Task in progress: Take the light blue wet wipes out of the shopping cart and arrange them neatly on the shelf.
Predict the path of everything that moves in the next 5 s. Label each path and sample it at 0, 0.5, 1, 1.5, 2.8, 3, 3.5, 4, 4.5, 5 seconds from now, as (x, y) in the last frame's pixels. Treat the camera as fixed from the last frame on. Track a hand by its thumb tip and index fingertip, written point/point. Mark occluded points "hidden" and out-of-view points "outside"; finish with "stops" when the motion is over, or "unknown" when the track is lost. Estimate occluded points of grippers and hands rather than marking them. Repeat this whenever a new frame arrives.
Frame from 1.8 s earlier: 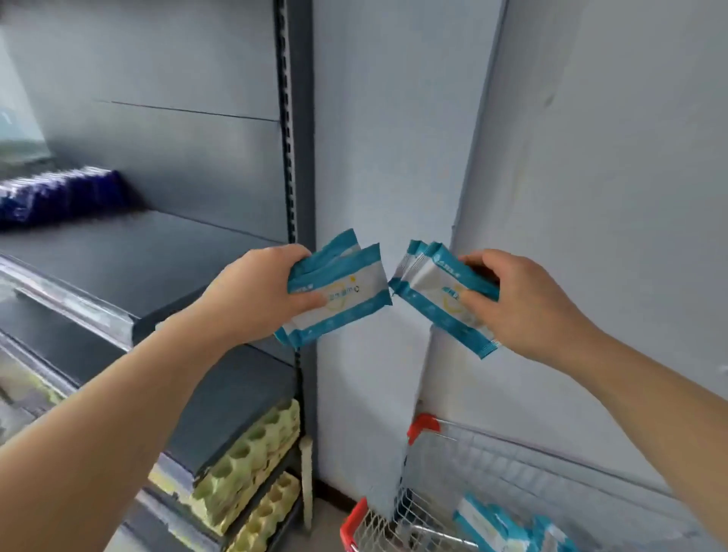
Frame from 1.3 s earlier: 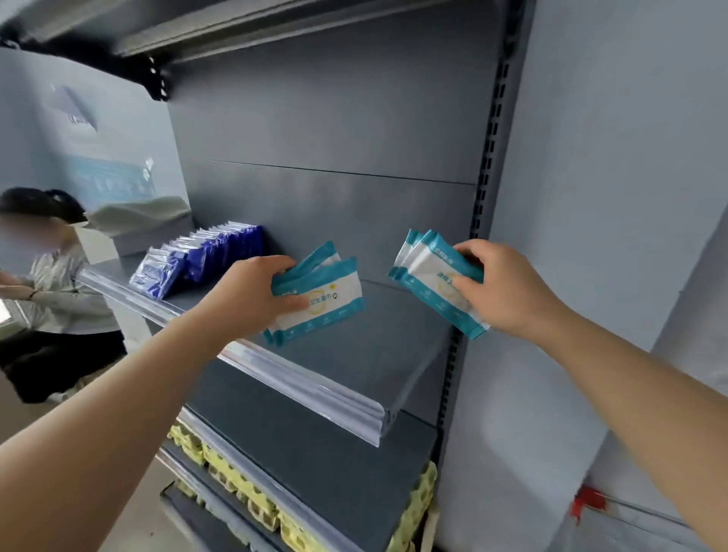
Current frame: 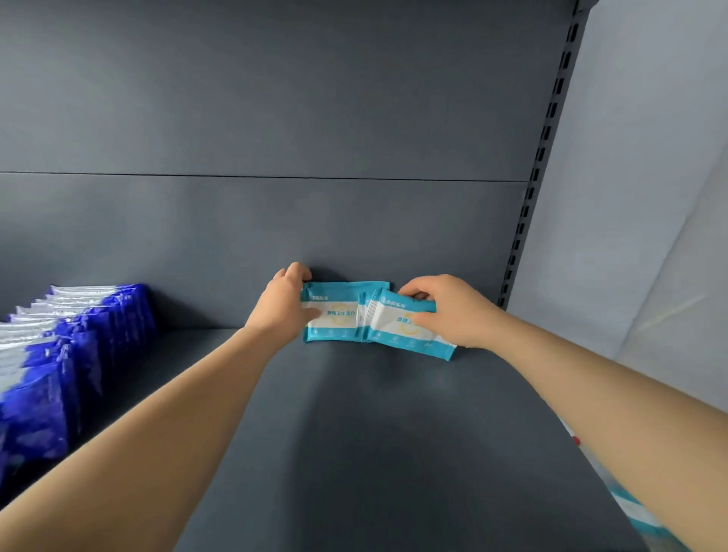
bunch of light blue wet wipe packs: (411, 324) (369, 323) (353, 324) (367, 349) hidden hidden hidden hidden hidden hidden
bunch of light blue wet wipe packs: hidden hidden hidden hidden (646, 509) (646, 509) (646, 509) (647, 534) (683, 493) (705, 493)
left hand: (316, 310)/(307, 279) (335, 321)/(317, 289) (319, 329)/(315, 289) (389, 318)/(391, 305) outside/(727, 475) (697, 488)/(685, 479) (630, 515)/(620, 494) (641, 539)/(619, 513) (671, 493)/(663, 490) (696, 507)/(688, 493)
right hand: (417, 313)/(395, 297) (370, 320)/(379, 283) (354, 332)/(381, 290) (433, 332)/(442, 298) outside outside (725, 519)/(720, 509) (727, 527)/outside outside outside

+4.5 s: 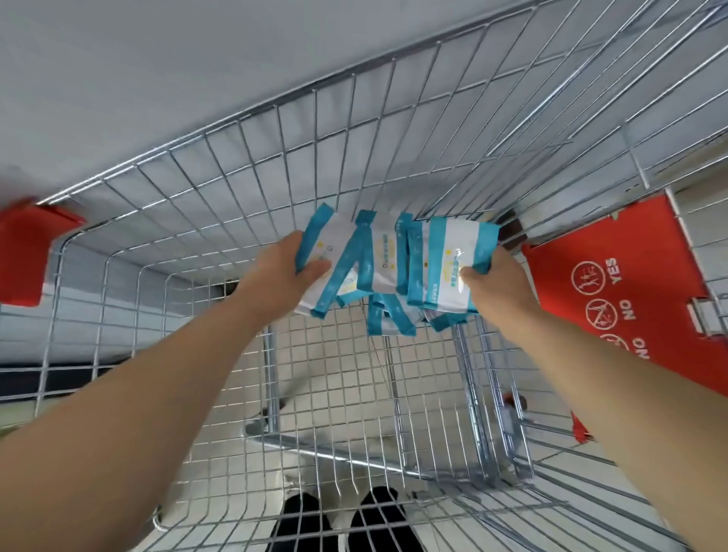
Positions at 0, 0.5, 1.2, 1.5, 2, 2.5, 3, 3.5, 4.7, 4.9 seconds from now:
bunch of light blue wet wipe packs: (330, 261) (384, 245) (356, 276) (369, 327) (373, 337) (350, 271) (350, 273) (341, 269) (296, 288) (247, 298)
bunch of light blue wet wipe packs: (455, 264) (476, 268) (466, 239) (476, 267) (480, 273) (471, 265) (445, 273) (437, 273) (415, 281) (418, 284)
left hand: (327, 257)/(320, 254) (378, 265)/(372, 243) (347, 281)/(337, 268) (351, 322)/(356, 307) (354, 333)/(349, 296) (331, 276)/(325, 254) (332, 281)/(326, 262) (327, 275)/(314, 260) (290, 285)/(285, 276) (246, 270)/(222, 280)
right hand: (468, 269)/(467, 258) (473, 288)/(472, 273) (480, 257)/(473, 242) (483, 284)/(474, 269) (478, 289)/(476, 271) (467, 277)/(497, 247) (457, 292)/(479, 265) (424, 264)/(440, 269) (410, 267)/(414, 263) (403, 260)/(406, 256)

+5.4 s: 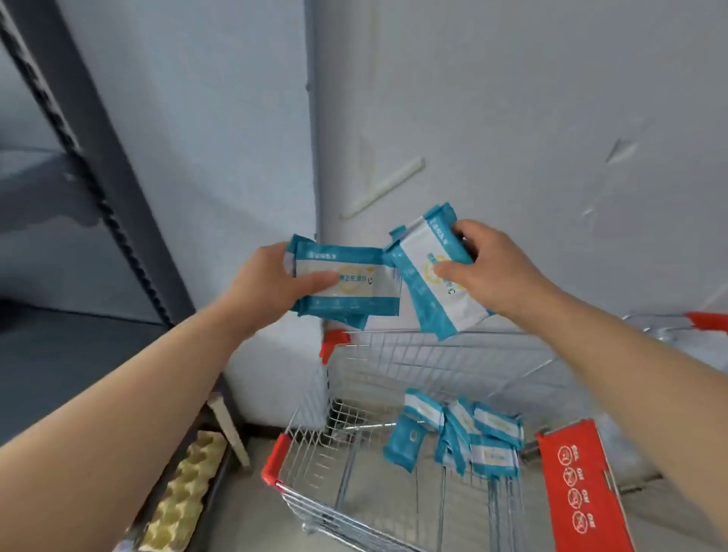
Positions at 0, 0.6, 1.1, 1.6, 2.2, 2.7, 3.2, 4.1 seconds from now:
bunch of light blue wet wipe packs: (347, 281) outside outside outside outside outside outside outside
bunch of light blue wet wipe packs: (439, 272) outside outside outside outside outside outside outside
left hand: (339, 275)/(327, 267) outside outside outside outside outside outside outside
right hand: (436, 267)/(434, 245) outside outside outside outside outside outside outside

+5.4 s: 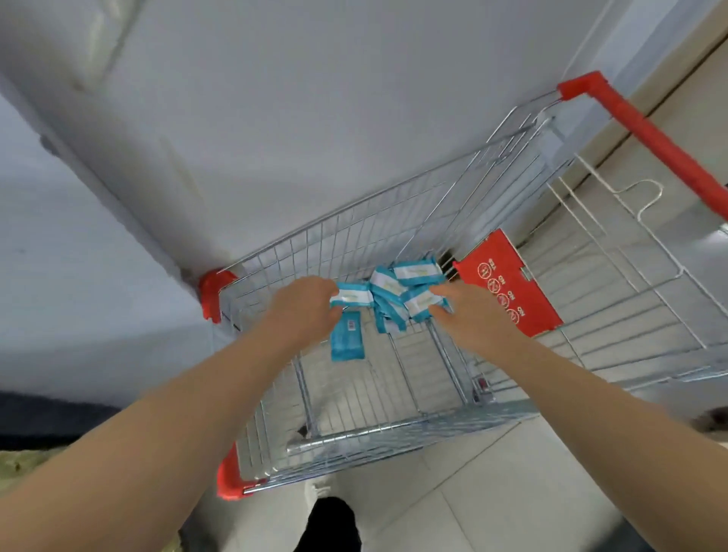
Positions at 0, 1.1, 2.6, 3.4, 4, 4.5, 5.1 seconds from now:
bunch of light blue wet wipe packs: (353, 296) (354, 296) (372, 296) (350, 319) (333, 328) (321, 331) (343, 312)
bunch of light blue wet wipe packs: (425, 303) (425, 303) (433, 316) (436, 323) (422, 348) stops
left hand: (340, 301)/(338, 287) (352, 286)/(349, 279) (367, 287)/(362, 285) (346, 310)/(343, 304) (325, 320)/(318, 316) (311, 328)/(307, 329) (340, 315)/(324, 316)
right hand: (432, 304)/(430, 287) (419, 282)/(414, 268) (441, 315)/(440, 314) (444, 320)/(437, 312) (393, 311)/(391, 308) (378, 329)/(380, 331) (372, 311)/(368, 313)

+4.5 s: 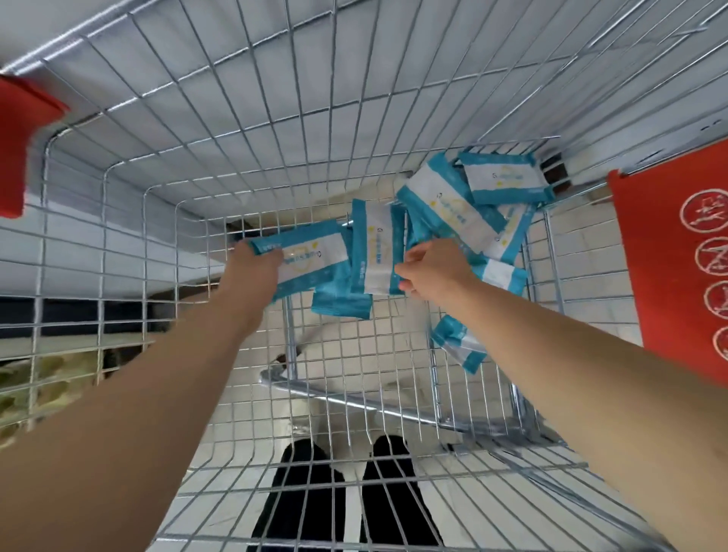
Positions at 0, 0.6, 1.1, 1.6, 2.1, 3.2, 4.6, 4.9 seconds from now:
bunch of light blue wet wipe packs: (300, 257) (347, 232) (340, 243) (363, 279) (374, 291) (323, 276) hidden hidden
bunch of light blue wet wipe packs: (472, 324) (472, 324) (472, 324) (479, 318) (467, 339) (436, 327) hidden hidden
left hand: (281, 249)/(276, 247) (339, 235)/(309, 231) (312, 258)/(305, 223) (330, 284)/(331, 249) (343, 290)/(351, 261) (292, 274)/(289, 251) unknown
right hand: (405, 275)/(408, 277) (401, 242)/(392, 244) (452, 221)/(483, 199) (482, 312)/(510, 271) (483, 343)/(487, 301) (456, 335)/(453, 312) unknown

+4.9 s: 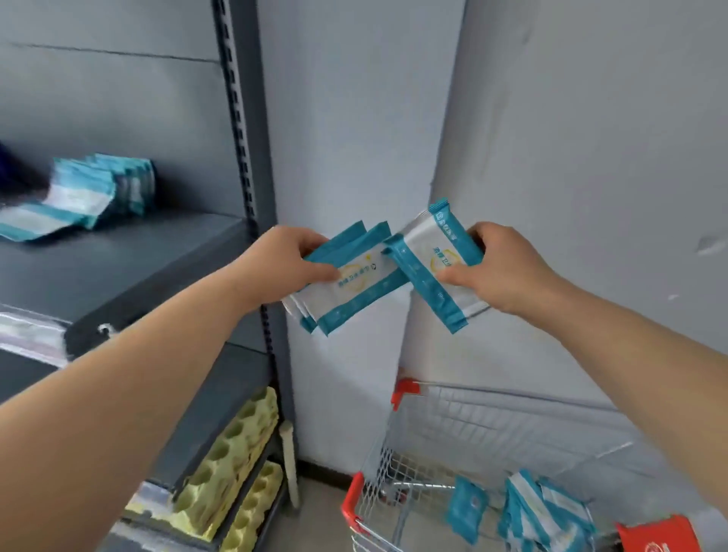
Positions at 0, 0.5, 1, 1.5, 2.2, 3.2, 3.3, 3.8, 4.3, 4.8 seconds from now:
bunch of light blue wet wipe packs: (347, 278) (26, 183) (51, 228) (70, 211) (70, 193) (54, 205) (54, 205) hidden hidden hidden
bunch of light blue wet wipe packs: (441, 266) (86, 143) (27, 162) (6, 164) (4, 191) outside outside hidden hidden hidden
left hand: (340, 272)/(343, 258) outside (22, 211)/(46, 204) (47, 204)/(57, 177) (41, 180)/(62, 157) (52, 193)/(83, 180) (81, 207)/(111, 195) (371, 359)/(390, 339) (496, 438)/(487, 434) (502, 481)/(497, 476)
right hand: (436, 271)/(449, 252) (126, 166)/(150, 147) (68, 184)/(89, 170) (66, 197)/(83, 182) (58, 218)/(79, 182) (80, 216)/(128, 191) (114, 229)/(161, 206) (429, 403)/(467, 379) (562, 486)/(570, 479) (566, 517)/(571, 511)

